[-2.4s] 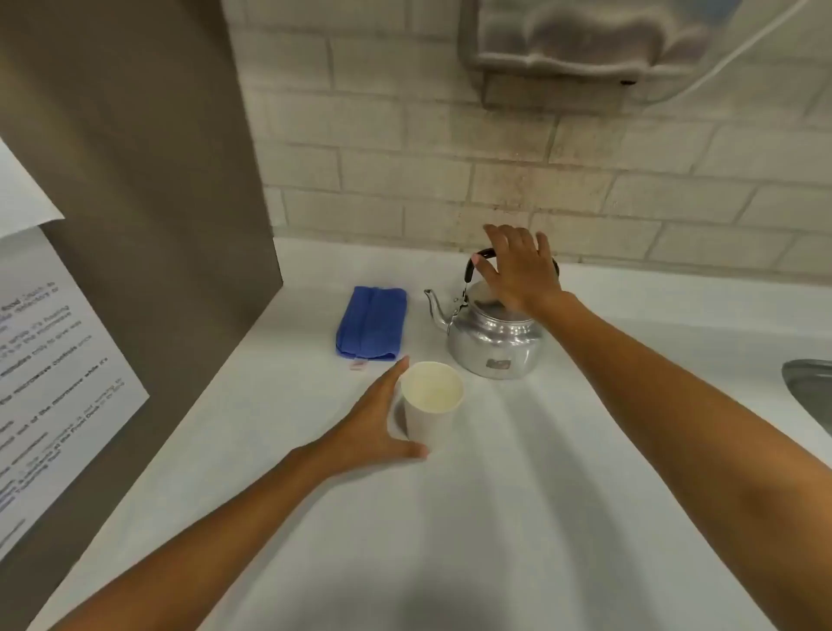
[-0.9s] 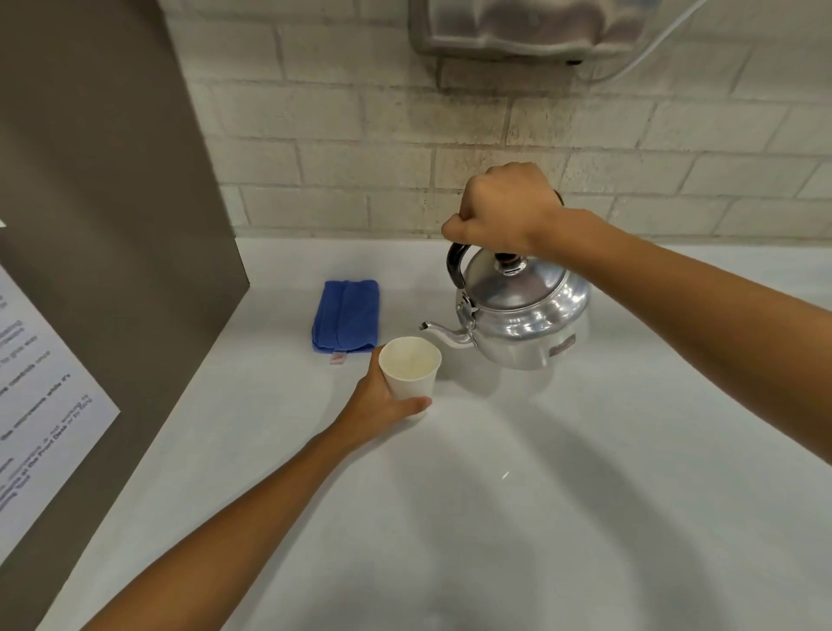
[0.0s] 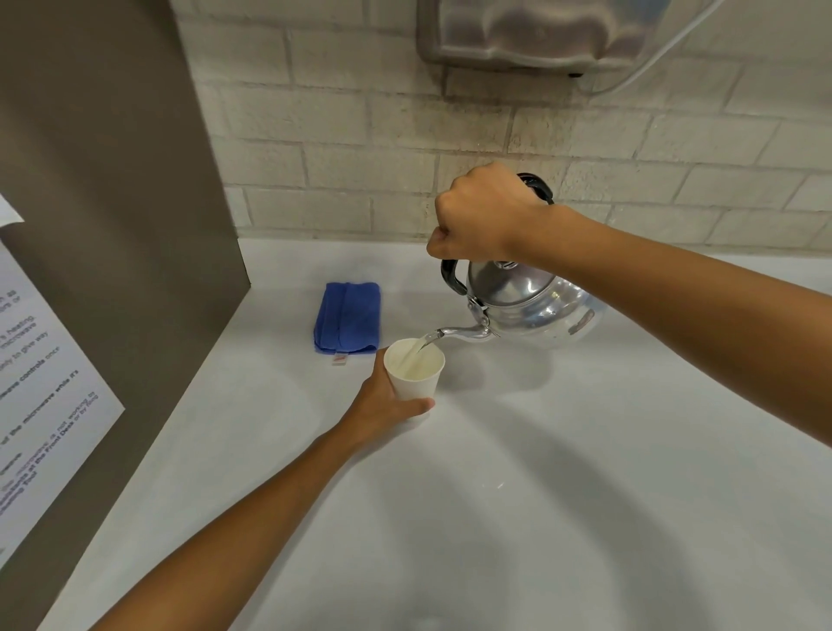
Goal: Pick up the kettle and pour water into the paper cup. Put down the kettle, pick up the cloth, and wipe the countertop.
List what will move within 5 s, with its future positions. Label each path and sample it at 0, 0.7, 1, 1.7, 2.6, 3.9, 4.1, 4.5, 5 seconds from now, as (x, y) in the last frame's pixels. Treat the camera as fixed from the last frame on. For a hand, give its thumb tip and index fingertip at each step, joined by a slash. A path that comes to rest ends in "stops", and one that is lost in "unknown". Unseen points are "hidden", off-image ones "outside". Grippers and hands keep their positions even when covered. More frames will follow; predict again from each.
silver kettle with black handle: (530, 294) (542, 288) (543, 286) (546, 283) (549, 283) (470, 314) stops
left hand: (433, 399)/(402, 347) (433, 399)/(402, 347) (433, 399)/(402, 347) (433, 399)/(402, 347) (434, 400)/(402, 347) (439, 403)/(406, 352) (425, 417)/(402, 346) (338, 322)/(325, 296) (373, 307)/(356, 288)
right hand: (444, 224)/(477, 222) (452, 222)/(482, 218) (451, 221)/(483, 217) (452, 220)/(481, 219) (454, 216)/(484, 215) (467, 228)/(486, 241) (460, 229)/(477, 252) (493, 301)/(503, 290) (458, 396)/(486, 366)

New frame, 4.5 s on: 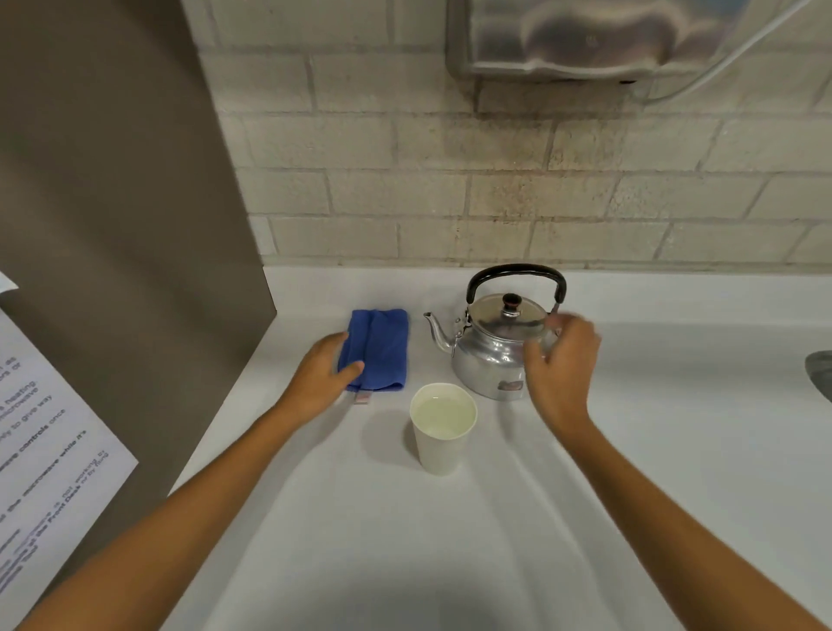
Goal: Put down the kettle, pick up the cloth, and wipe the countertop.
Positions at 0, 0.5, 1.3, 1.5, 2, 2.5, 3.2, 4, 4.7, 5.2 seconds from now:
folded blue cloth: (376, 349) (375, 348) (395, 403) (379, 426) (330, 451) (315, 505) (382, 580) (395, 598) (472, 615) (525, 508)
left hand: (360, 360)/(347, 330) (399, 338)/(382, 316) (436, 411)/(436, 359) (421, 425)/(432, 387) (362, 432)/(372, 400) (349, 484)/(358, 442) (424, 555)/(416, 499) (434, 563)/(411, 510) (365, 501)/(346, 458) (366, 502)/(347, 458)
right hand: (532, 341)/(543, 326) (492, 445)/(523, 408) (490, 446)/(520, 409) (491, 445)/(521, 408) (489, 449)/(519, 411) (491, 449)/(520, 412) (492, 449)/(520, 412) (490, 449)/(519, 413) (421, 605)/(442, 531) (486, 491)/(488, 446)

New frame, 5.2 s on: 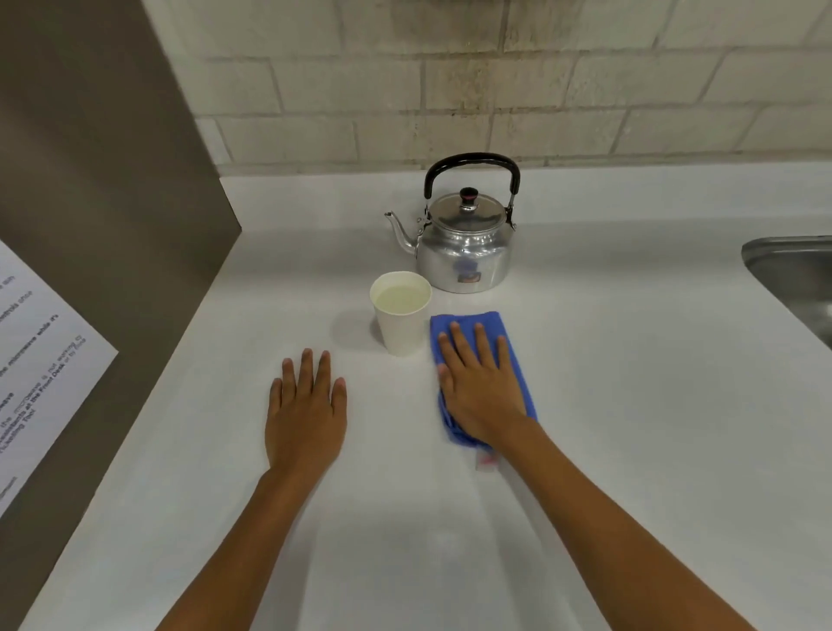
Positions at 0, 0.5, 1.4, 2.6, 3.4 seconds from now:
folded blue cloth: (480, 379) (474, 348) (479, 436) (343, 372) (346, 269)
left hand: (337, 381)/(318, 347) (338, 380)/(318, 345) (338, 379)/(319, 346) (375, 353)/(363, 319) (373, 259)/(370, 239)
right hand: (444, 365)/(447, 330) (442, 343)/(431, 311) (438, 418)/(451, 377) (477, 328)/(482, 299) (473, 326)/(482, 296)

